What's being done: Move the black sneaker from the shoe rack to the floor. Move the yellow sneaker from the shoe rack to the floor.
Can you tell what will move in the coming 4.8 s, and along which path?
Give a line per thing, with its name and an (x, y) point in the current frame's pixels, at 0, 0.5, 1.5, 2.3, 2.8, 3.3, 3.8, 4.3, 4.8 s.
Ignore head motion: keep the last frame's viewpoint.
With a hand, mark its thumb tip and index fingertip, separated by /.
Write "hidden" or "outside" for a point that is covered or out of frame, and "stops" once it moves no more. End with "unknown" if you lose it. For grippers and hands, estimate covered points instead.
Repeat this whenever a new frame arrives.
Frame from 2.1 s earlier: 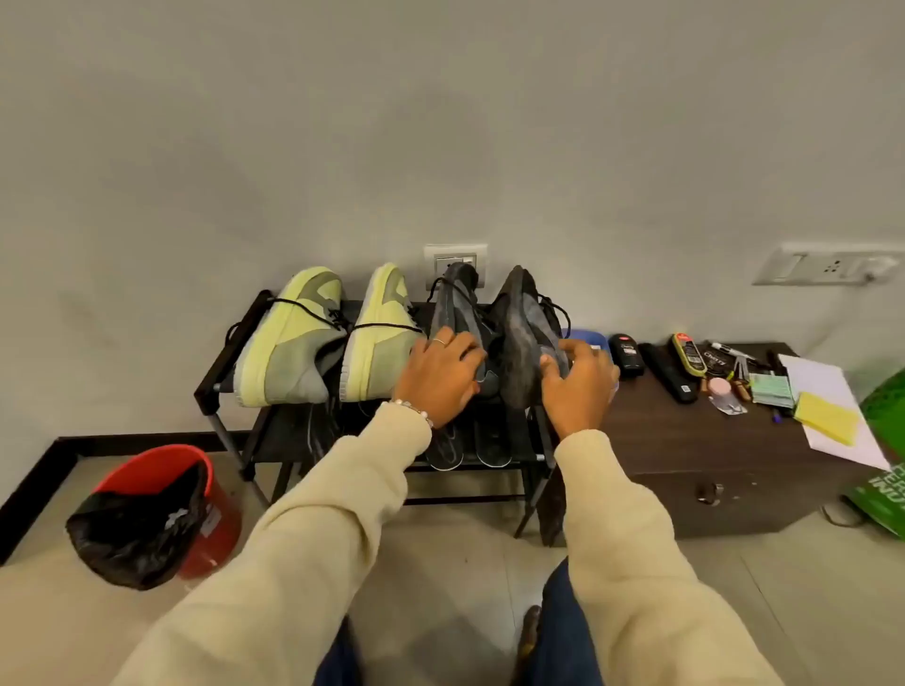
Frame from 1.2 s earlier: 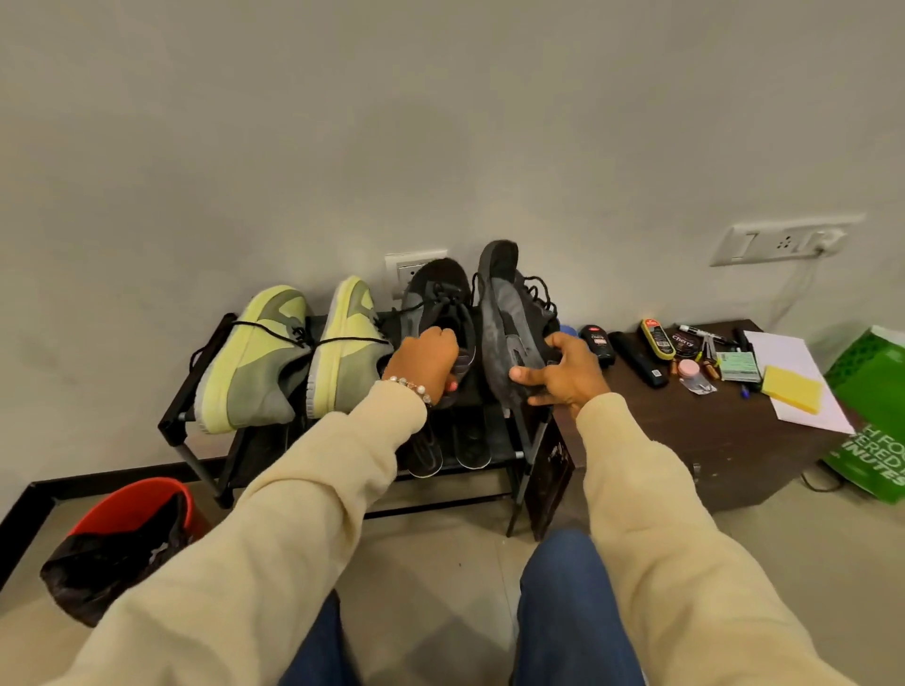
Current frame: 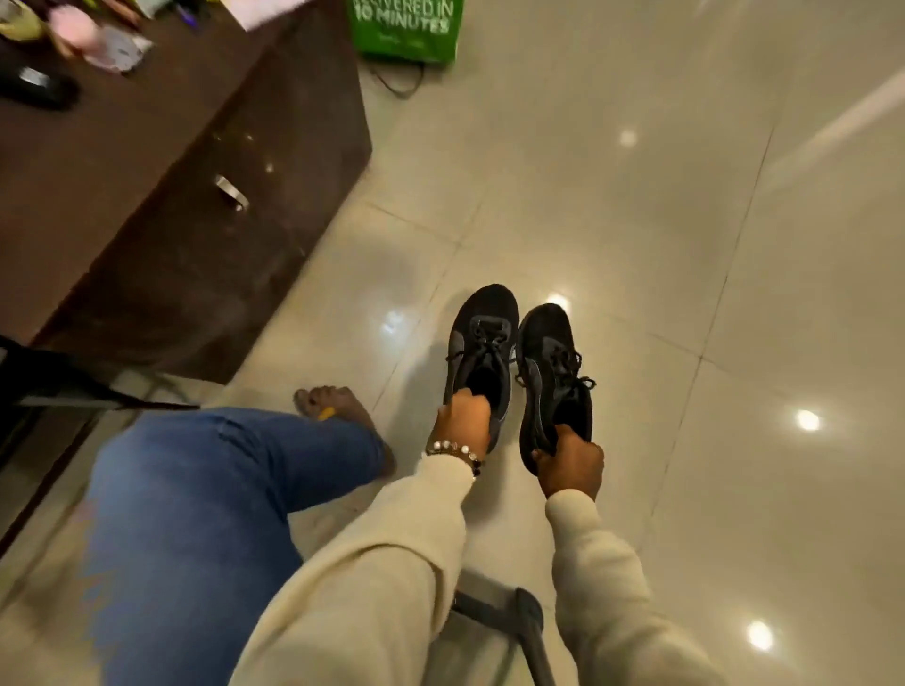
black sneaker: (482, 356) (487, 396) (473, 428) hidden hidden hidden hidden hidden hidden
black sneaker: (554, 382) (547, 428) (560, 443) hidden hidden hidden hidden hidden hidden
left hand: (485, 424)/(477, 410) (472, 463)/(476, 446) (394, 351)/(395, 331) outside unknown
right hand: (538, 454)/(551, 439) (521, 494)/(532, 491) (436, 347)/(427, 351) outside outside unknown

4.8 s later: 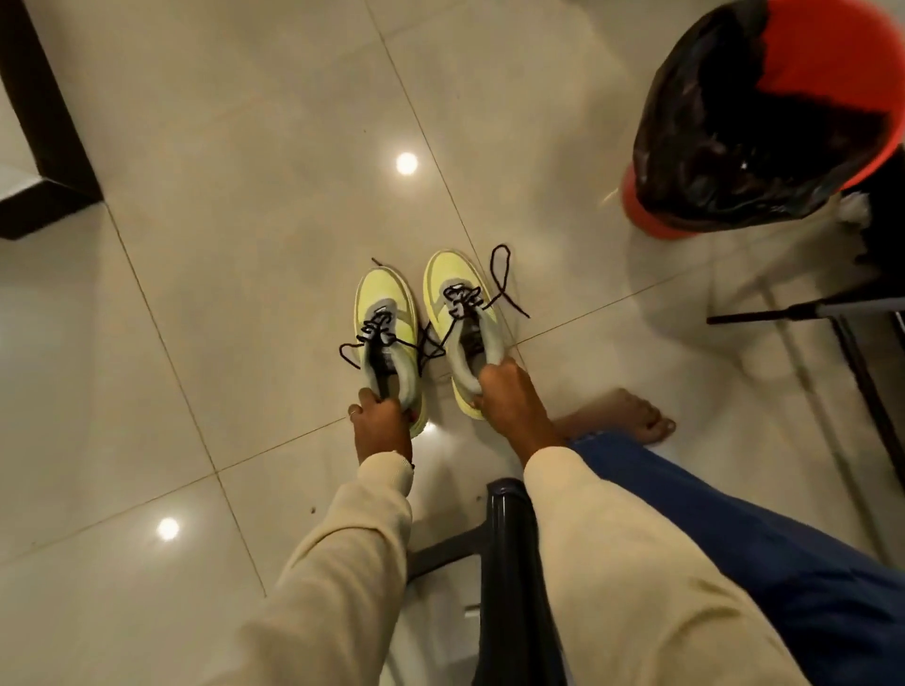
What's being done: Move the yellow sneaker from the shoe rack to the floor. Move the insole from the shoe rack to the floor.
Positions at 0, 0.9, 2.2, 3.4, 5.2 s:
yellow and grey sneaker: (389, 344) (426, 436) stops
left hand: (399, 418)/(388, 412) (530, 357)/(530, 344) outside outside outside
right hand: (481, 389)/(487, 378) (615, 386)/(619, 389) outside outside outside

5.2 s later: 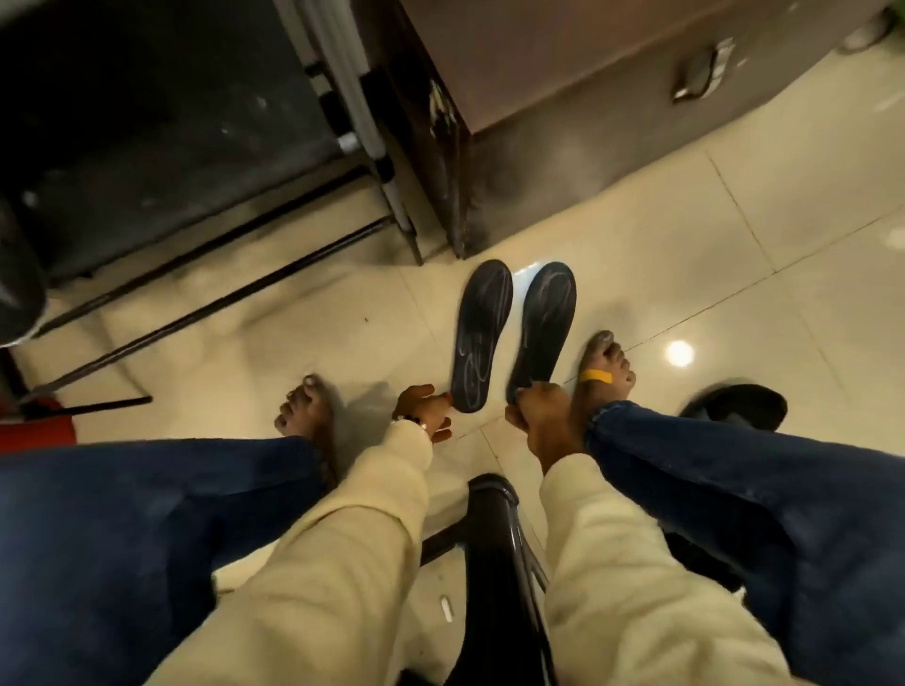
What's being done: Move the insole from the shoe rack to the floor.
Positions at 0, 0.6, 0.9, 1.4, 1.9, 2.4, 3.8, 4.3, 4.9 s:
black insole with white scribbles: outside outside outside outside outside hidden outside (115, 570) (107, 569)
black insole with white scribbles: outside outside outside outside outside outside outside (125, 498) (181, 490)
left hand: (447, 396)/(439, 389) (96, 378)/(113, 357) outside outside outside outside outside (172, 605)/(159, 597) (168, 595)/(166, 593)
right hand: (518, 394)/(521, 391) (178, 331)/(169, 343) outside outside/(8, 291) (44, 556)/(30, 510) outside outside (155, 525)/(160, 505) (205, 504)/(213, 502)

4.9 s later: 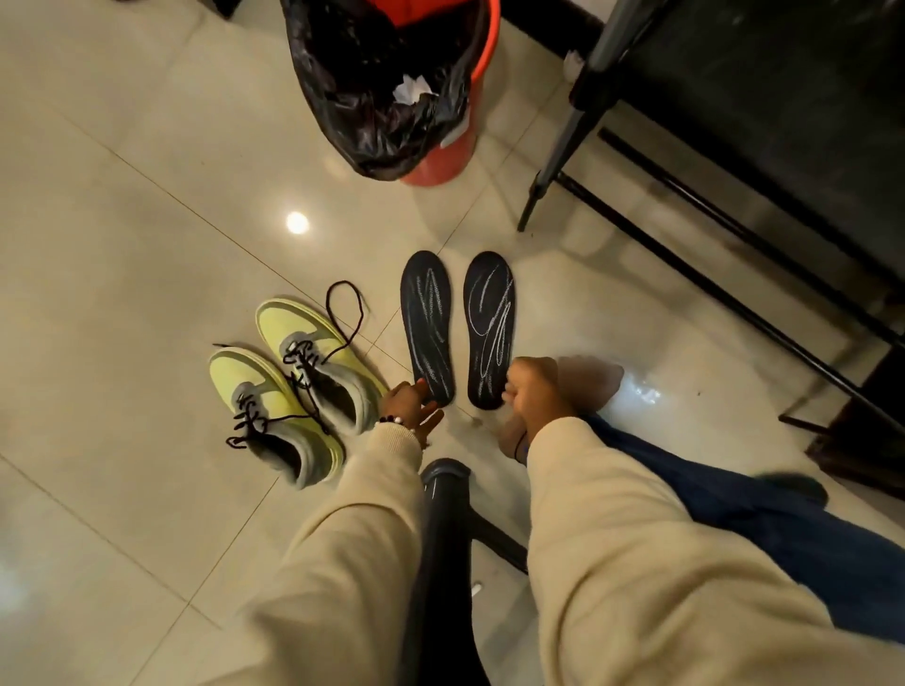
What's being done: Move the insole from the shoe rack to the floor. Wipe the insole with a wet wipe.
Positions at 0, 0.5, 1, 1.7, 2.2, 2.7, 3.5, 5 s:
black insole with white scribbles: (427, 327) (441, 425) hidden hidden hidden hidden hidden hidden
black insole with white scribbles: (489, 328) (512, 299) stops
left hand: (426, 388)/(429, 387) (463, 336)/(480, 323) outside outside outside outside outside outside
right hand: (510, 373)/(504, 371) (579, 272)/(571, 272) outside outside outside outside outside outside

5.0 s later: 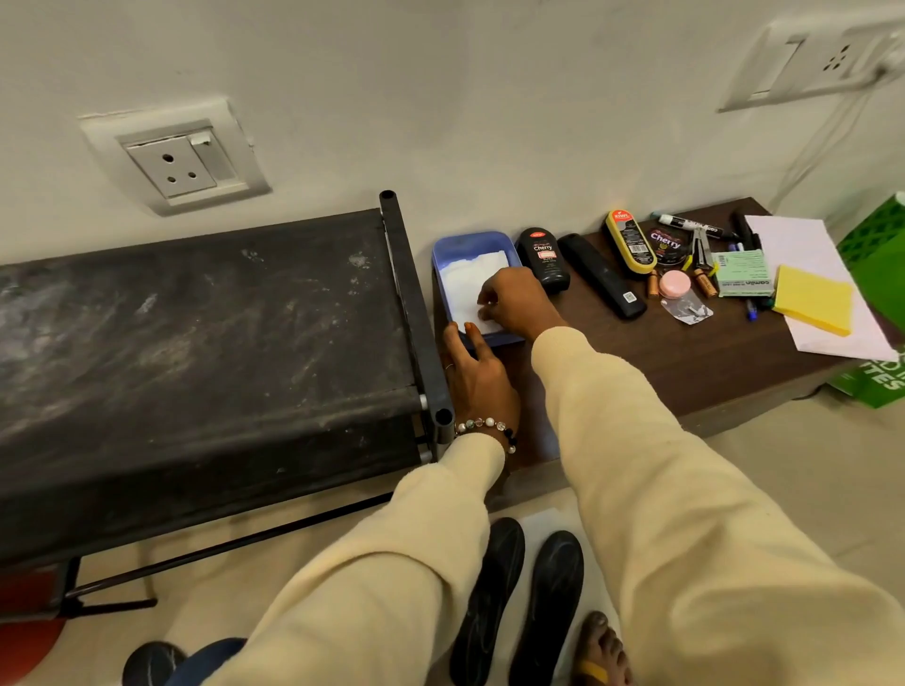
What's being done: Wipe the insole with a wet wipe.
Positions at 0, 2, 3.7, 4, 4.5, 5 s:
black insole with faint marks: (547, 611) (547, 611) (547, 611) (544, 601) (573, 588) (606, 445)
white wet wipe: (472, 289) (515, 264) hidden hidden (648, 627) (768, 535)
left hand: (474, 328)/(455, 320) (494, 362)/(460, 320) (513, 634)/(519, 613) (517, 643)/(527, 619) (539, 640)/(550, 586) (566, 508)/(574, 468)
right hand: (480, 307)/(482, 294) (533, 243)/(535, 230) unknown

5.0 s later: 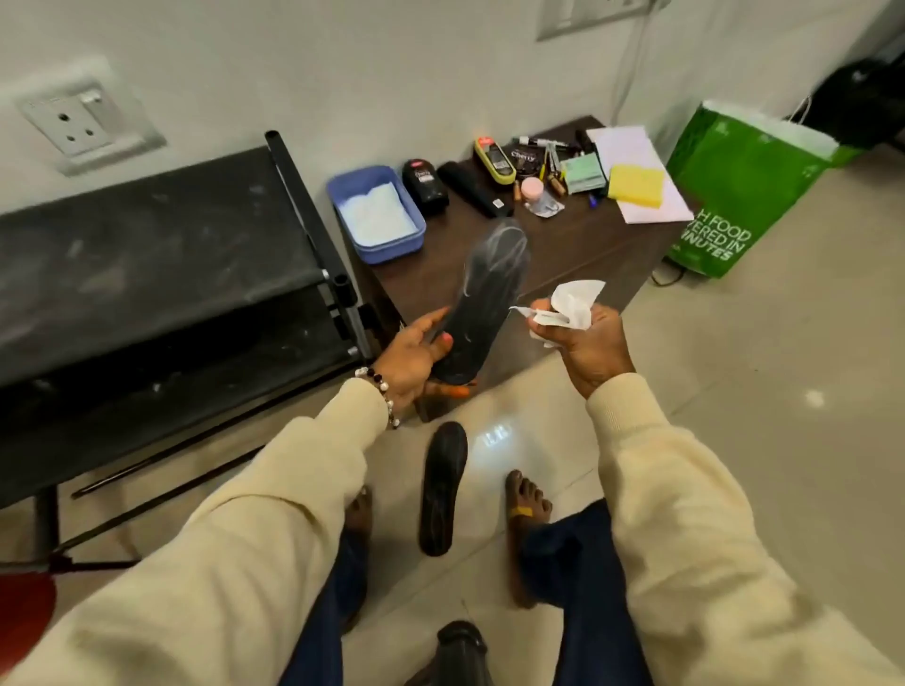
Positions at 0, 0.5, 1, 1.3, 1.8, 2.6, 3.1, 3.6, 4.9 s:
black insole with faint marks: (482, 301) (470, 275) (474, 272) stops
white wet wipe: (567, 307) (489, 303) (460, 313) (459, 336) (461, 335) (464, 335) (449, 341) (455, 333) (437, 327)
left hand: (451, 339)/(456, 315) (446, 344)/(432, 295) (439, 335)/(422, 286) (443, 332)/(426, 289) (443, 333)/(425, 289) (442, 336)/(425, 290) (440, 329)/(424, 290) (442, 331)/(424, 291) (435, 325)/(419, 295)
right hand: (530, 322)/(537, 306) (469, 307)/(472, 297) (450, 316)/(453, 300) (450, 329)/(443, 310) (476, 326)/(456, 316) (462, 341)/(452, 318) (453, 353)/(437, 323) (458, 336)/(443, 309) (443, 320)/(422, 300)

